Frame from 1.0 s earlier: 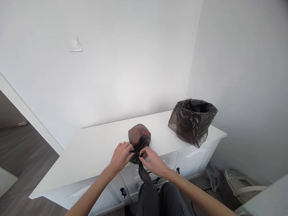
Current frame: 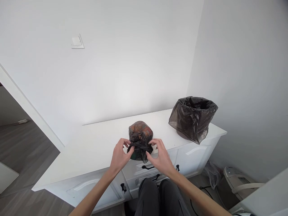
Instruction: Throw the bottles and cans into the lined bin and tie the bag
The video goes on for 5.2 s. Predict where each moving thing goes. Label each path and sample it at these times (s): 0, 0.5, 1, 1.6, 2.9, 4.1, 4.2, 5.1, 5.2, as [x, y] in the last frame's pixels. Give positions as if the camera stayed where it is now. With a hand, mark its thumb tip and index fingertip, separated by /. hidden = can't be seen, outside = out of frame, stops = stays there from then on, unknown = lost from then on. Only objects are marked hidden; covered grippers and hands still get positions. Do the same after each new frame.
small dark plastic bag: [140, 139] [140, 140] [137, 142] [130, 142] [131, 136] [124, 140] [122, 141] [127, 135] [127, 135]
orange drink can: hidden hidden hidden hidden [125, 141] [85, 138] stops
left hand: [132, 145]/[131, 145] [128, 143]/[125, 145] [118, 135]/[119, 144] [102, 140]/[110, 136] [125, 146]/[123, 141] [89, 138]/[75, 130] [79, 134]/[67, 126] [124, 128]/[122, 129] unknown
right hand: [148, 150]/[148, 145] [156, 141]/[157, 146] [150, 143]/[150, 145] [133, 149]/[126, 141] [138, 149]/[139, 147] [137, 147]/[138, 146] [137, 148]/[137, 146] [138, 145]/[139, 142] [138, 145]/[139, 142]

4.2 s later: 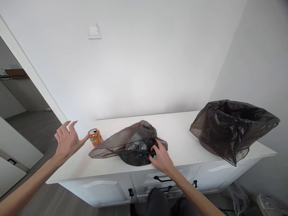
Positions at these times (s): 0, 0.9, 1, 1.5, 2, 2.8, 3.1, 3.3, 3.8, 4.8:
small dark plastic bag: [135, 143] [141, 138] [141, 138] [138, 140] [137, 142] [129, 148] [130, 148] [131, 147] [136, 151] [147, 147]
orange drink can: hidden hidden hidden [130, 132] [123, 148] [84, 153] [91, 144] stops
clear bottle with teal cap: hidden hidden hidden hidden hidden hidden hidden hidden [134, 155] [126, 154]
left hand: [91, 132]/[80, 122] [138, 129]/[136, 130] unknown
right hand: [152, 154]/[152, 152] [154, 152]/[154, 148] [154, 151]/[154, 148] [154, 153]/[154, 148] [153, 156]/[153, 151] [153, 156]/[152, 150] [154, 156]/[152, 147] [153, 156]/[152, 146] [160, 167]/[161, 173] [157, 157]/[146, 155]

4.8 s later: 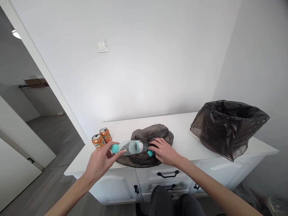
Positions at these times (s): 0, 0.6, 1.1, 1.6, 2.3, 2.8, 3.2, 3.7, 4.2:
small dark plastic bag: [148, 143] [143, 147] [138, 145] [139, 154] [155, 161] [153, 155] [153, 157] [153, 159] [148, 167]
clear bottle with teal cap: [130, 148] [105, 148] [86, 148] [87, 145] stops
clear bottle with teal cap: [150, 151] [148, 149] [150, 141] [152, 138] [124, 135] [108, 136] [108, 133] stops
right hand: [157, 152]/[148, 150] [154, 151]/[147, 148] [153, 142]/[150, 137] [155, 133]/[154, 126] [122, 128]/[123, 123] [101, 128]/[103, 126] [108, 132]/[114, 121] [172, 166]/[166, 151] [171, 134]/[171, 128]

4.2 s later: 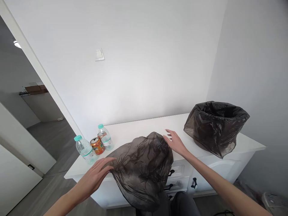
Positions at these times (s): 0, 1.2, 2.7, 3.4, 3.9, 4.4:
small dark plastic bag: [143, 168] [152, 156] [145, 147] [150, 145] [144, 152] [142, 153]
left hand: [107, 172]/[114, 173] [139, 155]/[140, 146] [162, 165]/[166, 153] [153, 148]/[154, 139] [147, 167]/[153, 167] [140, 175]/[143, 158]
right hand: [164, 136]/[165, 131] [173, 135]/[171, 138] [169, 142]/[172, 147] [172, 154]/[172, 149] [146, 139]/[144, 139] [140, 137]/[147, 137]

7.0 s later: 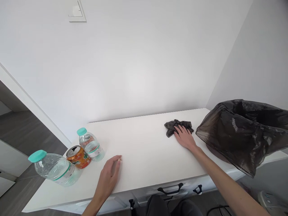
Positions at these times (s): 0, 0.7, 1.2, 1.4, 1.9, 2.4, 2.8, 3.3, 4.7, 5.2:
small dark plastic bag: [178, 127] [182, 125] [187, 122] stops
bin lined with a dark bag: [243, 134] [243, 134] [243, 134] [243, 134] [243, 134] [238, 134] [234, 134] [193, 137] [154, 136] [154, 136]
left hand: [120, 161]/[122, 159] [124, 161]/[124, 161] [123, 161]/[124, 164] [122, 162]/[123, 166] [121, 166]/[121, 167] [119, 169]/[119, 170] [119, 170]/[119, 170] [119, 170]/[119, 171] [124, 168]/[124, 169] [34, 161]/[30, 150]
right hand: [176, 132]/[176, 126] [176, 139]/[178, 132] [181, 130]/[183, 126] [184, 129]/[185, 126] [188, 154]/[187, 140] outside/[285, 127] [264, 141]/[272, 131] [217, 147]/[220, 136] [195, 144]/[193, 152] [194, 147]/[193, 156]

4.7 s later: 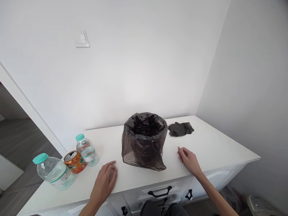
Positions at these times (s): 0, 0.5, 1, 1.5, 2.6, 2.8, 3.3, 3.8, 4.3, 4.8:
clear bottle with teal cap: [55, 172] [55, 172] [35, 195] [135, 119] [134, 135] [134, 135] hidden hidden hidden hidden
clear bottle with teal cap: [87, 151] [87, 151] [87, 151] [87, 151] [87, 151] [87, 151] [91, 116] [149, 128] hidden hidden
left hand: [117, 171]/[117, 173] [46, 159]/[42, 151] outside/[4, 190] [134, 111]/[128, 103] [108, 116]/[108, 114] [88, 137]/[86, 131] [57, 122]/[54, 110] [158, 131]/[158, 129] [80, 137]/[82, 130] [75, 164]/[70, 158]
right hand: [179, 148]/[179, 156] [178, 151]/[179, 159] [179, 153]/[179, 161] [181, 150]/[181, 158] [179, 150]/[179, 158] [177, 151]/[178, 159] [175, 152]/[178, 160] [177, 149]/[179, 157] [177, 150]/[179, 158] [176, 154]/[178, 161]

